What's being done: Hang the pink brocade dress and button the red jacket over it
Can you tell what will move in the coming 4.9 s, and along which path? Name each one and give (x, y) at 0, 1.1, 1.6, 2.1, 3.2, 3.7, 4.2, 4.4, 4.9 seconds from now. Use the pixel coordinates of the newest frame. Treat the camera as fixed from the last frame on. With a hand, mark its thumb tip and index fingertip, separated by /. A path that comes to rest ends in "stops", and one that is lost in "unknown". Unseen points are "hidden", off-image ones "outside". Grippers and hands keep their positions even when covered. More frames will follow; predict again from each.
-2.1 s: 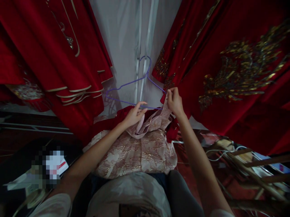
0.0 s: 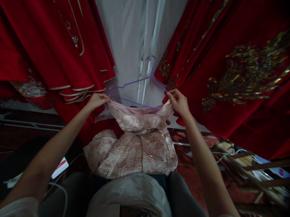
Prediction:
red jacket: (110, 125) (110, 125) (110, 125) (110, 125) (116, 118) (115, 115) (115, 103) (125, 104) (124, 101)

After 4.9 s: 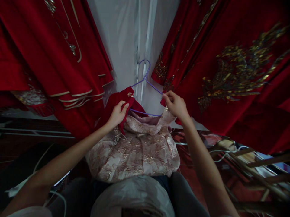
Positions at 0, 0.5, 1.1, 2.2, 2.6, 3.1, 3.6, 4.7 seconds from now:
pink brocade dress: (138, 148) (139, 148) (139, 146) (138, 145) (137, 146) (139, 146) (136, 149) (136, 156)
red jacket: (119, 104) (120, 104) (121, 106) (135, 102) (138, 102) (140, 104) (142, 105) (141, 111)
left hand: (129, 104)/(130, 104) (121, 87)/(121, 90) (129, 86)/(125, 89) (140, 85)/(141, 86) (139, 88)/(140, 88) (139, 90)/(142, 89) (136, 97)/(139, 93) (142, 110)/(142, 109)
right hand: (163, 95)/(164, 98) (155, 98)/(159, 103) (144, 93)/(147, 93) (157, 98)/(160, 95) (180, 96)/(178, 92) (180, 100)/(184, 100) (148, 101)/(152, 95) (147, 109)/(149, 106)

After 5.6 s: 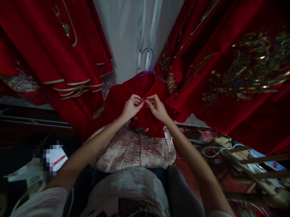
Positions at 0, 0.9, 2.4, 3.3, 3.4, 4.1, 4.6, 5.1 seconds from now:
left hand: (143, 104)/(141, 101) (139, 100)/(141, 99) (145, 104)/(143, 103) (146, 105)/(146, 105) (146, 106)/(146, 106) (144, 109)/(138, 104) (131, 107)/(133, 106) (136, 106)/(135, 103)

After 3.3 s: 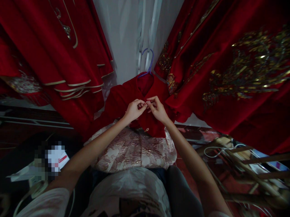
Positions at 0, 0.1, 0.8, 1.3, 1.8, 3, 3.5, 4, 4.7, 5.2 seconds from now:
left hand: (146, 106)/(146, 106) (147, 106)/(146, 106) (144, 109)/(139, 104) (132, 107)/(133, 106) (137, 106)/(135, 104) (137, 102)/(134, 99) (136, 102)/(136, 98) (141, 99)/(140, 98) (144, 102)/(144, 101) (146, 102)/(145, 100)

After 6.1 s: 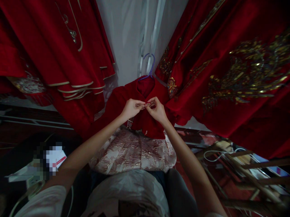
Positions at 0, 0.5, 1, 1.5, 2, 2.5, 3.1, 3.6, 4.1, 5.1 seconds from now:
left hand: (146, 106)/(147, 104) (146, 107)/(146, 105) (147, 107)/(147, 105) (145, 107)/(146, 105) (145, 111)/(143, 107) (146, 116)/(147, 115) (148, 116)/(147, 113) (143, 117)/(140, 116) (134, 116)/(129, 113) (132, 114)/(133, 113)
right hand: (146, 105)/(149, 103) (146, 106)/(148, 103) (147, 105)/(149, 103) (146, 106)/(150, 103) (147, 110)/(152, 104) (148, 110)/(153, 107) (148, 110)/(151, 113) (144, 115)/(149, 111) (151, 117)/(154, 113) (147, 120)/(148, 119)

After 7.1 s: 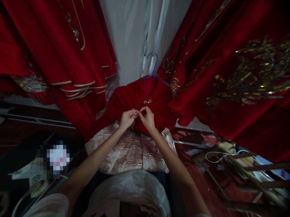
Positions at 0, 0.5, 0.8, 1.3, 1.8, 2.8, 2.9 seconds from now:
left hand: (138, 113)/(139, 112) (137, 115)/(137, 113) (135, 112)/(134, 111) (146, 123)/(142, 117) (145, 126)/(142, 126) (140, 128)/(140, 128) (137, 128)/(134, 126)
right hand: (140, 111)/(141, 111) (139, 112)/(140, 111) (140, 117)/(142, 112) (149, 117)/(150, 113) (146, 126)/(147, 124) (143, 128)/(144, 126) (143, 129)/(145, 126)

